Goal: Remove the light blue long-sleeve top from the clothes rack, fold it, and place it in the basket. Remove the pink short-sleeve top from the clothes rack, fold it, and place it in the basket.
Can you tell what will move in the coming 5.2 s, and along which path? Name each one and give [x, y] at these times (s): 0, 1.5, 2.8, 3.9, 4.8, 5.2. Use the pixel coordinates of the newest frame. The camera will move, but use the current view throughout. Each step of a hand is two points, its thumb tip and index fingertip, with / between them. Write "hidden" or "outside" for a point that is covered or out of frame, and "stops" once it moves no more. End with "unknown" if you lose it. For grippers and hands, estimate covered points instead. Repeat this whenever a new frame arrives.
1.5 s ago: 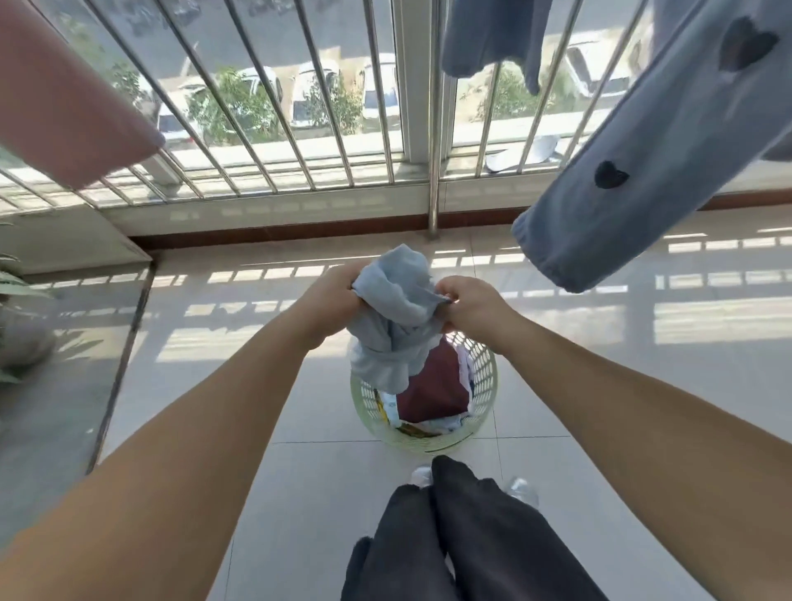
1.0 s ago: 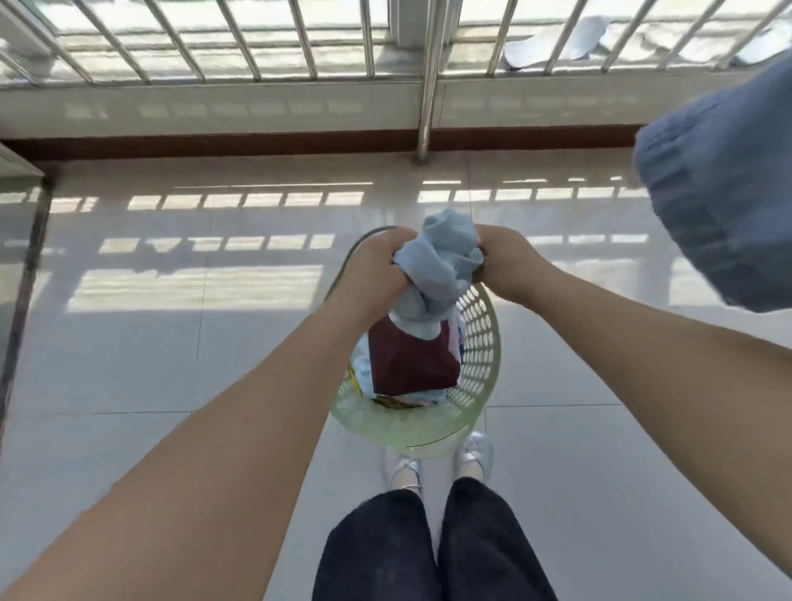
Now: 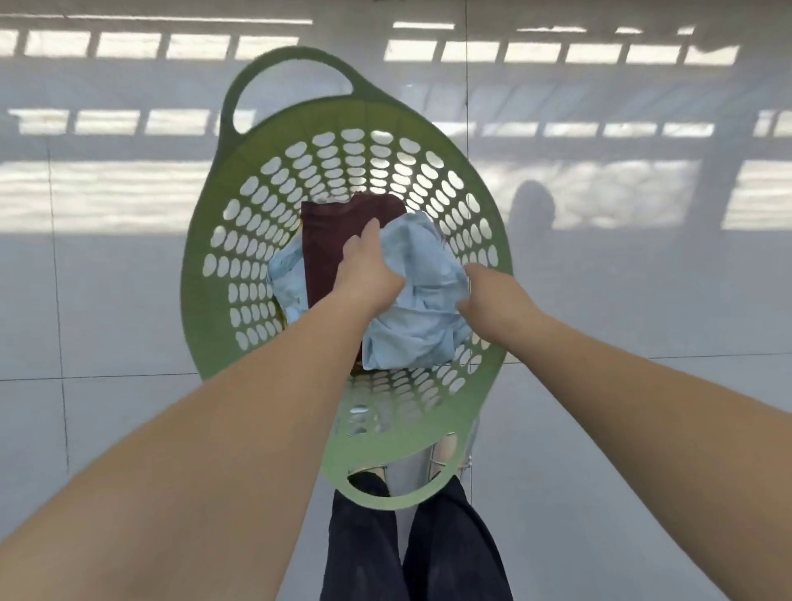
light blue long-sleeve top: [418, 295] [478, 351] stops

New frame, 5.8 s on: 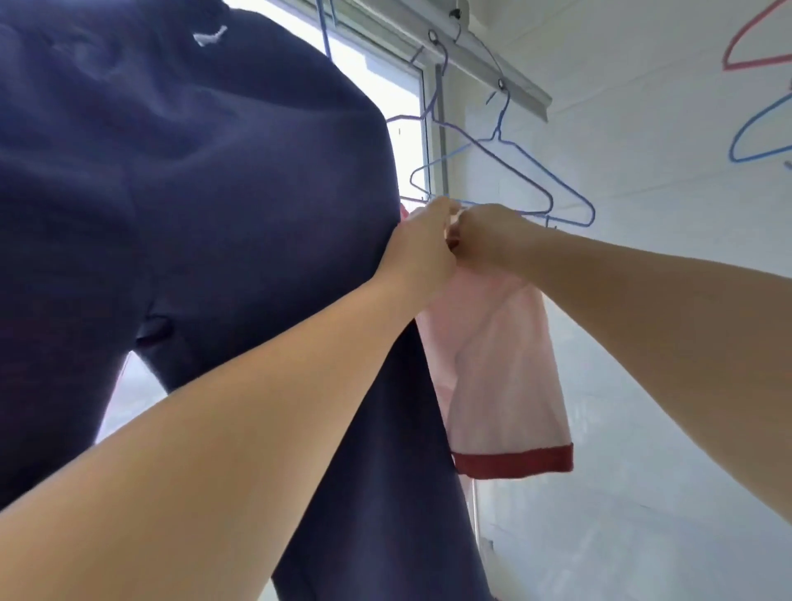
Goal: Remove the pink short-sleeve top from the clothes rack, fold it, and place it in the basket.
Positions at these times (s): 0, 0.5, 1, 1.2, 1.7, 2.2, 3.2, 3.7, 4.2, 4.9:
pink short-sleeve top with red trim: [495, 366] [543, 398] [623, 547] outside outside outside hidden hidden hidden hidden
left hand: [434, 248]/[455, 207] [474, 269]/[491, 255] [550, 472]/[546, 427] outside/[550, 536] outside outside unknown
right hand: [446, 230]/[452, 241] [477, 283]/[491, 287] [527, 415]/[539, 418] [542, 487]/[562, 491] outside outside unknown

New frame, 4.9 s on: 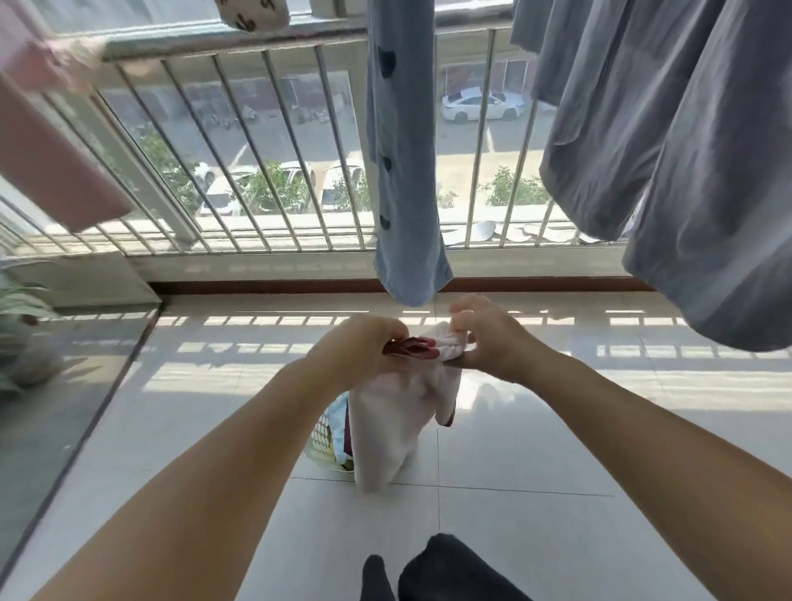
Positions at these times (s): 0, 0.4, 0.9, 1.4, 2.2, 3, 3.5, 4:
pink short-sleeve top with red trim: [398, 403] [385, 389] [314, 340] [323, 379] [348, 409] [328, 378] [328, 378] hidden
left hand: [421, 362]/[395, 353] [360, 350]/[347, 346] [285, 305]/[292, 304] [297, 395]/[311, 397] [322, 387]/[332, 374] [327, 382]/[342, 365] [356, 296]/[377, 284] [522, 195]/[550, 181]
right hand: [443, 362]/[451, 348] [406, 342]/[394, 335] [337, 301]/[317, 295] [351, 390]/[335, 388] [360, 390]/[358, 374] [350, 376]/[351, 362] [361, 302]/[366, 284] [553, 207]/[561, 186]

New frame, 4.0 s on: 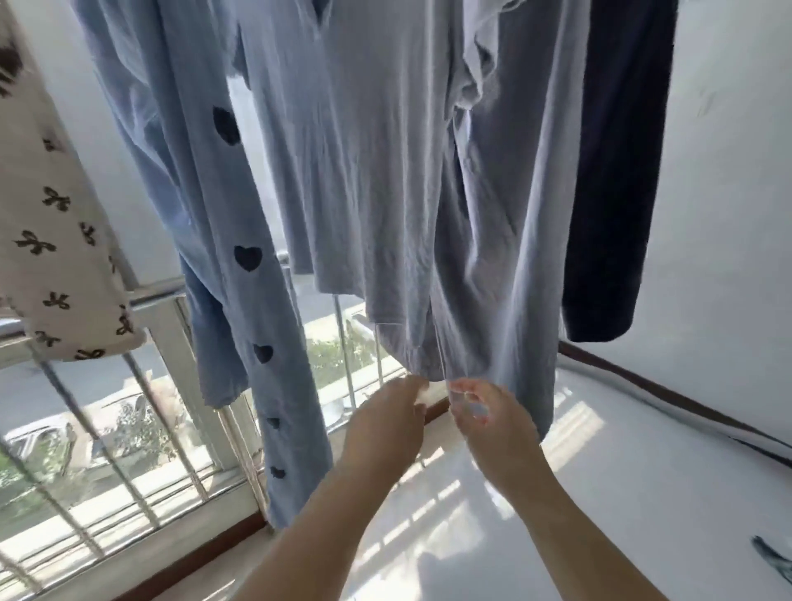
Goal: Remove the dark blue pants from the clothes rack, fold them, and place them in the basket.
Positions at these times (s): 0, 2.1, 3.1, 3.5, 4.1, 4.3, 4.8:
dark blue pants with white stripes: [619, 161] [566, 5] [627, 17] [640, 15] [629, 39] [627, 40] [624, 53]
left hand: [421, 394]/[430, 374] outside outside outside outside outside outside
right hand: [451, 396]/[445, 378] outside outside outside outside outside outside

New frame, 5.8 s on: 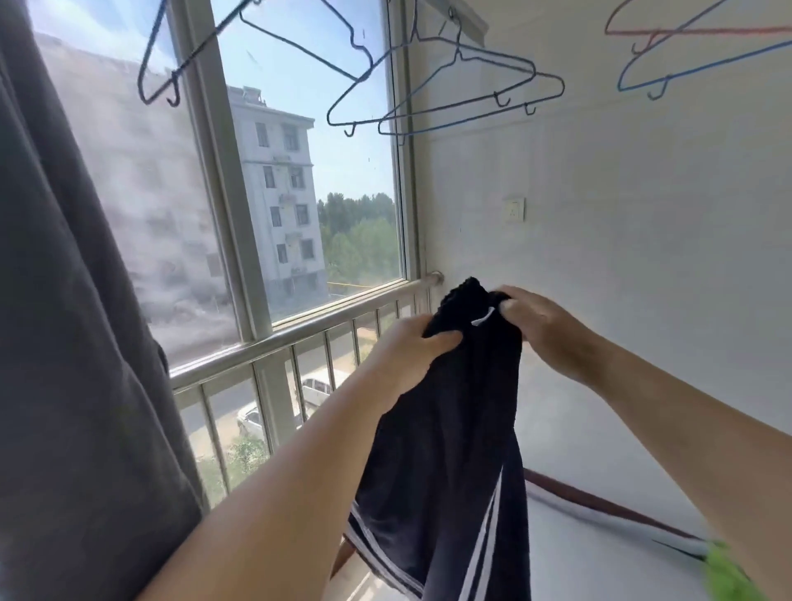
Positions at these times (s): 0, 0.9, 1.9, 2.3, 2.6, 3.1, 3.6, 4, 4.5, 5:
dark blue pants with white stripes: [452, 452] outside hidden hidden hidden hidden hidden hidden hidden hidden
left hand: [461, 334]/[463, 333] outside unknown
right hand: [497, 305]/[469, 316] outside unknown

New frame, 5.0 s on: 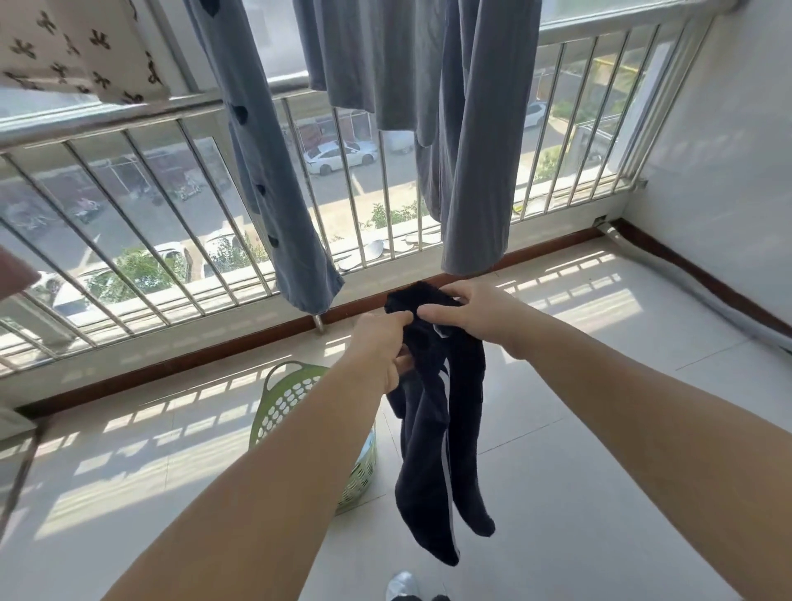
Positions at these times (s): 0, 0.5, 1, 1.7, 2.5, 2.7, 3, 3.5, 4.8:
dark blue pants with white stripes: [439, 403] [403, 396] [360, 409] [178, 378] [124, 335] [156, 326] [173, 289] [194, 327] [282, 394]
left hand: [411, 313]/[417, 316] [361, 361]/[321, 322] [323, 326]/[324, 315] [103, 264]/[112, 273] [76, 250]/[63, 246] [122, 266]/[121, 263] [143, 241]/[142, 240] [171, 317]/[164, 319] [272, 366]/[269, 361]
right hand: [414, 314]/[420, 312] [401, 336]/[387, 289] [388, 352]/[367, 298] [210, 241]/[205, 237] [151, 249]/[128, 229] [175, 256]/[170, 242] [195, 231]/[188, 214] [226, 312]/[223, 299] [301, 351]/[295, 347]

